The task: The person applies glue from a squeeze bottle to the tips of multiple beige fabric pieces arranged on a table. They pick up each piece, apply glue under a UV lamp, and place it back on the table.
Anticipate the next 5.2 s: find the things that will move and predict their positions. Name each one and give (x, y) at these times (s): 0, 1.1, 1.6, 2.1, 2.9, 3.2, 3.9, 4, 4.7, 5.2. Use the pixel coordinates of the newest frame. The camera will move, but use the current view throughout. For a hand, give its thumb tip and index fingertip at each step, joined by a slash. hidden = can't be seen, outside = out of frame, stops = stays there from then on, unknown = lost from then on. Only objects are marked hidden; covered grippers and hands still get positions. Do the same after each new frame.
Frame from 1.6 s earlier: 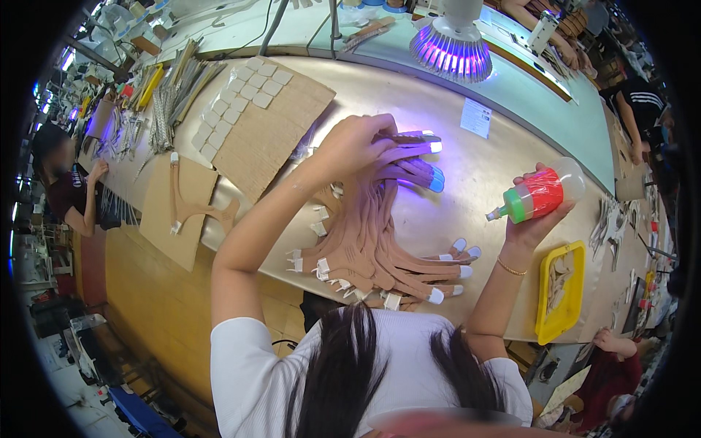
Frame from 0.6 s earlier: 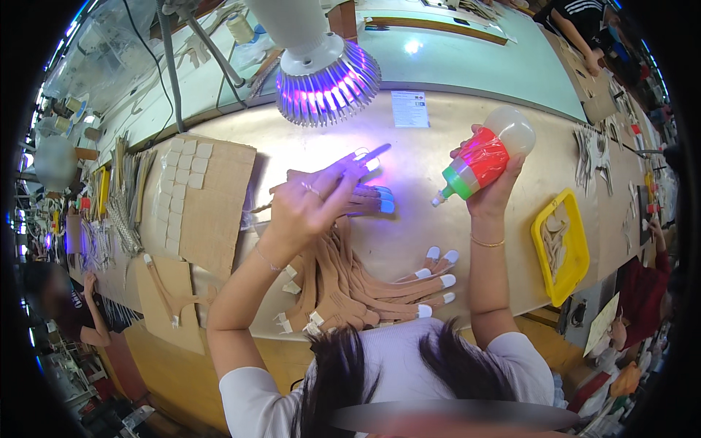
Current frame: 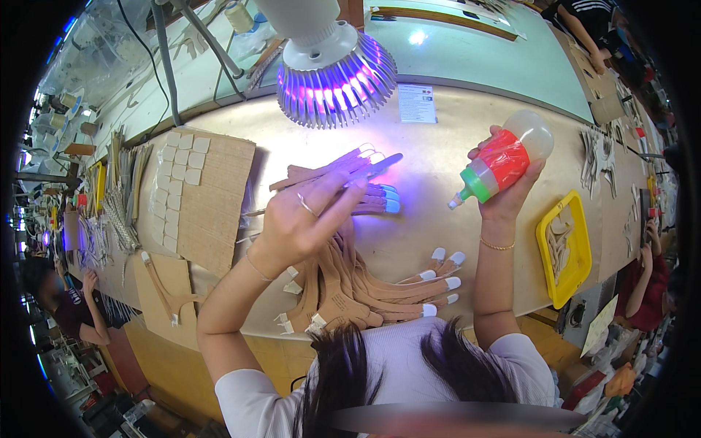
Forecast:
glue squeeze bottle with red tape and green cap: (507, 157) (424, 100) (424, 99) (432, 103) (448, 104) (454, 101) (464, 111) (463, 116) (454, 109) (513, 135)
beige branched fabric piece: (298, 206) (308, 214) (307, 217) (306, 219) (307, 222) (308, 223) (308, 225) (308, 225) (312, 238) (192, 375)
left hand: (341, 195)/(356, 179) (356, 162)/(358, 146) (356, 156)/(358, 146) (350, 151)/(352, 142) (353, 162)/(355, 146) (352, 163)/(354, 147) (349, 162)/(352, 147) (349, 162)/(352, 146) (363, 178)/(360, 159) (120, 365)/(100, 344)
right hand: (547, 161)/(493, 126) (390, 138)/(405, 92) (389, 137)/(406, 94) (400, 139)/(418, 91) (419, 132)/(432, 89) (424, 133)/(438, 88) (441, 141)/(450, 93) (441, 148)/(452, 95) (468, 123)/(458, 85) (568, 153)/(507, 89)

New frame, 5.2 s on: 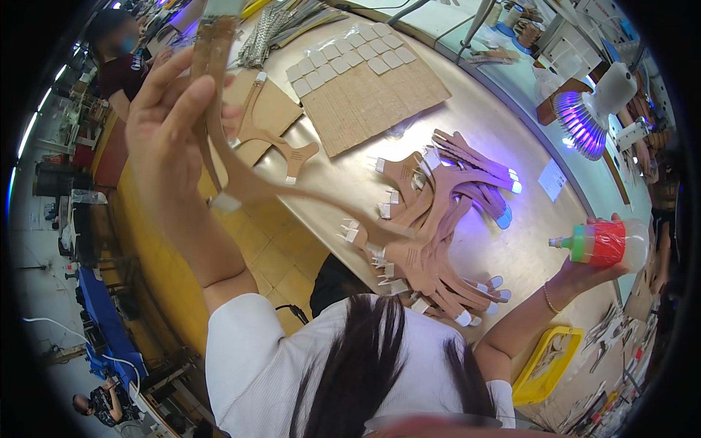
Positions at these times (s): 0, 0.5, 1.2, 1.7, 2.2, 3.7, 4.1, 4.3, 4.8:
glue squeeze bottle with red tape and green cap: (603, 243) (576, 224) (506, 208) (511, 214) (509, 204) (560, 258) (555, 253) (555, 252) (566, 239)
beige branched fabric piece: (246, 186) (250, 136) (190, 143) (243, 131) (248, 121) stops
beige branched fabric piece: (447, 181) (447, 181) (451, 183) (452, 181) (468, 176) (502, 136) (485, 140) (484, 143) (496, 146)
left hand: (207, 90)/(204, 58) (238, 92)/(236, 87) (157, 94)/(157, 80) (239, 91)/(238, 86) (392, 121)/(400, 100) (490, 153)/(510, 150) (486, 174)/(496, 171) (486, 176)/(494, 174) (495, 168)/(506, 162)
right hand: (626, 272)/(616, 218) (601, 228)/(566, 194) (526, 181)/(499, 185) (533, 192)/(504, 196) (532, 187)/(500, 188) (585, 259)/(555, 240) (579, 255)/(550, 237) (579, 253)/(550, 235) (591, 246)/(563, 221)

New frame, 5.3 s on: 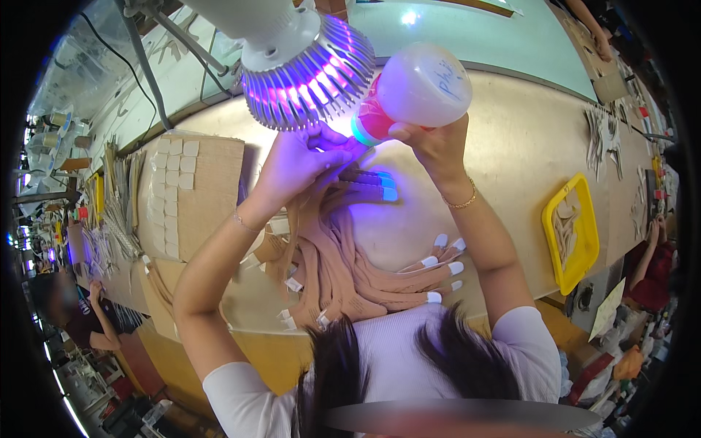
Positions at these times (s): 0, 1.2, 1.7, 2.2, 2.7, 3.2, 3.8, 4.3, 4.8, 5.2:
glue squeeze bottle with red tape and green cap: (411, 93) (405, 94) (411, 89) (413, 87) (425, 87) (424, 85) (432, 85) (422, 91) (421, 103) (415, 116)
beige branched fabric piece: (296, 203) (296, 199) (296, 201) (295, 204) (293, 206) (291, 213) (282, 230) (283, 240) stops
left hand: (344, 158)/(341, 147) (338, 146)/(335, 138) (338, 153)/(335, 143) (338, 152)/(333, 145) (336, 155)/(331, 146) (338, 160)/(334, 149) (334, 167)/(329, 154) (343, 179)/(341, 164) (341, 173)/(337, 160) (336, 168)/(331, 156)
right hand: (385, 132)/(394, 88) (368, 137)/(386, 86) (373, 128)/(391, 84) (378, 124)/(396, 81) (394, 120)/(408, 77) (400, 116)/(406, 74) (445, 119)/(421, 63) (417, 134)/(404, 70) (387, 150)/(396, 84) (383, 180)/(395, 95)

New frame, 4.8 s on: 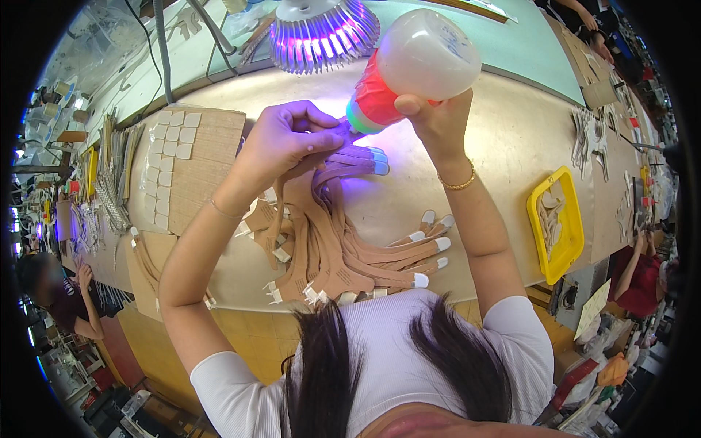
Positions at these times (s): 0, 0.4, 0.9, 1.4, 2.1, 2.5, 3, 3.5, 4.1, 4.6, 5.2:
glue squeeze bottle with red tape and green cap: (416, 68) (411, 79) (507, 110) (492, 125) (493, 133) (496, 135) (501, 139) (499, 145) (495, 152) (488, 148) (499, 148)
beige branched fabric piece: (283, 180) (282, 177) (155, 356) (147, 338) (164, 291) (148, 332) (176, 300) (170, 293) (159, 288) stops
beige branched fabric piece with buckle: hidden hidden (297, 187) (297, 187) (297, 187) (297, 187) (297, 187) (297, 187) (308, 172) (297, 199) (305, 147)
left hand: (339, 138)/(336, 128) (335, 132)/(331, 123) (125, 320)/(96, 296) (96, 299)/(91, 295) (134, 266)/(131, 265) (105, 303)/(98, 296) (139, 267)/(135, 261) (150, 236)/(143, 231) (345, 136)/(343, 121) (338, 193)/(343, 188) (338, 123)/(347, 102)
right hand: (386, 100)/(395, 56) (381, 127)/(394, 65) (554, 119)/(495, 71) (540, 125)/(484, 86) (533, 128)/(485, 99) (536, 131)/(490, 102) (540, 137)/(495, 106) (538, 141)/(491, 114) (534, 144)/(486, 125) (526, 140)/(483, 124) (531, 142)/(494, 127)

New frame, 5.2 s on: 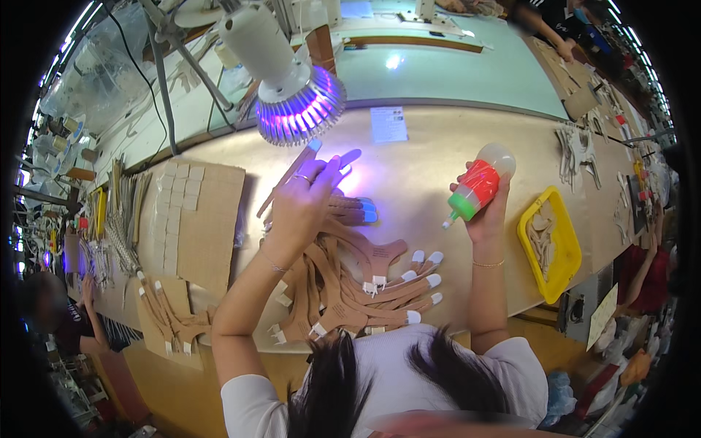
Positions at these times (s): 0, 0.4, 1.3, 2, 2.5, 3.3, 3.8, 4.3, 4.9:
glue squeeze bottle with red tape and green cap: (481, 182) (466, 175) (465, 174) (409, 104) (389, 109) (400, 110) (399, 107) (395, 111) (411, 111)
beige branched fabric piece with buckle: (298, 203) (291, 207) (294, 207) (298, 210) (297, 214) (297, 215) stops
left hand: (327, 177)/(333, 158) (329, 185)/(334, 169) (325, 192)/(337, 183) (341, 155)/(339, 150) (345, 160)/(345, 155) (344, 158)/(346, 157) (349, 165)/(350, 159) (352, 168)/(350, 162) (340, 160)/(339, 156)
right hand: (510, 171)/(474, 162) (494, 163)/(462, 156) (493, 161)/(459, 156) (403, 128)/(403, 98) (363, 142)/(376, 104) (375, 142)/(388, 103) (371, 137)/(386, 100) (368, 140)/(383, 102) (394, 139)/(401, 101)

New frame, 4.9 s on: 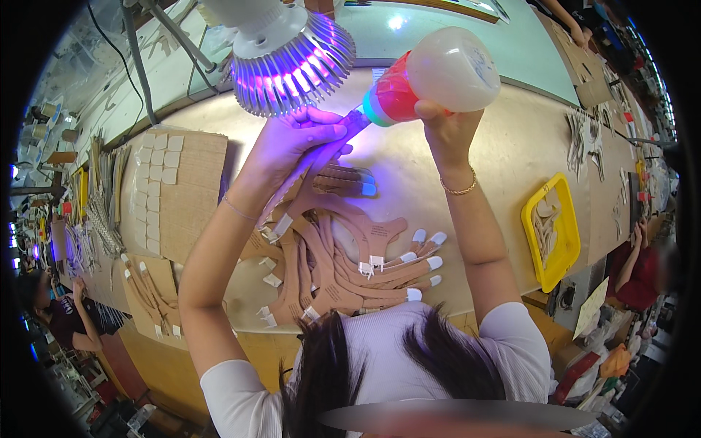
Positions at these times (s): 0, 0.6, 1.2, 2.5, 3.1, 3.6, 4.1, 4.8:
glue squeeze bottle with red tape and green cap: (434, 78) (433, 78) (447, 74) (551, 123) (516, 139) (497, 144) (507, 147) (538, 183)
beige branched fabric piece with buckle: (286, 197) (285, 200) (283, 203) (204, 408) (173, 425) (170, 337) (175, 319) (177, 337)
left hand: (338, 127)/(336, 122) (340, 134)/(338, 128) (341, 143)/(338, 134) outside outside/(107, 435) (125, 319)/(121, 314) (136, 289)/(132, 286) (294, 158)/(291, 151)
right hand: (412, 111)/(419, 64) (396, 113)/(414, 65) (406, 106)/(425, 62) (586, 163)/(556, 92) (575, 173)/(528, 91) (551, 163)/(505, 97) (557, 158)/(500, 105) (576, 189)/(533, 151)

